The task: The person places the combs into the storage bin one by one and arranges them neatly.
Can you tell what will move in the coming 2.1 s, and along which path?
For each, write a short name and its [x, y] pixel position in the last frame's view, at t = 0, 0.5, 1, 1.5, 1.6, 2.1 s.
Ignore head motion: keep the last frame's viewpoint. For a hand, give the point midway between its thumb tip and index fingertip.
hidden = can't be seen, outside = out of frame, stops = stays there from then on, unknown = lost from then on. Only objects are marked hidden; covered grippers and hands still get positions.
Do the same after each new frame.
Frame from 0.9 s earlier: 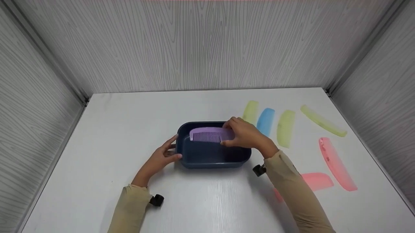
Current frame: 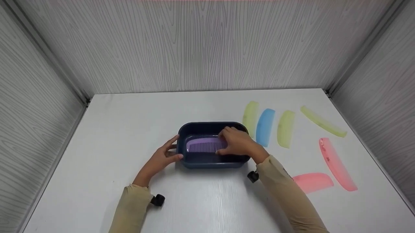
purple comb: [211, 144] [211, 151] [210, 154] stops
right hand: [215, 142] [214, 148] [213, 150] [213, 147] [215, 146] [231, 140]

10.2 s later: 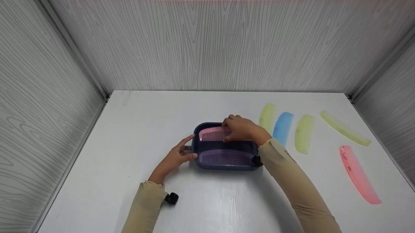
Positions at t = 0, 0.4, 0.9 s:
plain pink comb: [224, 134] [225, 143] [225, 143]
right hand: [221, 131] [222, 129] [228, 122]

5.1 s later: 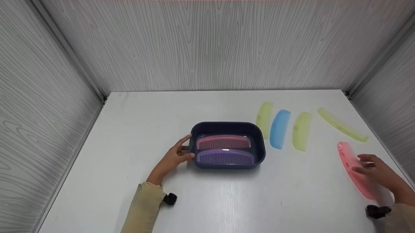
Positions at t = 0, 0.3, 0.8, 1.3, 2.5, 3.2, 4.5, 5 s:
pink comb with floral print: [356, 172] [356, 172] [356, 171] [356, 172] [344, 169] [330, 170] [301, 175] [301, 176]
right hand: [351, 159] [351, 161] [350, 163] [351, 163] [338, 159] [325, 160] [297, 170] [296, 171]

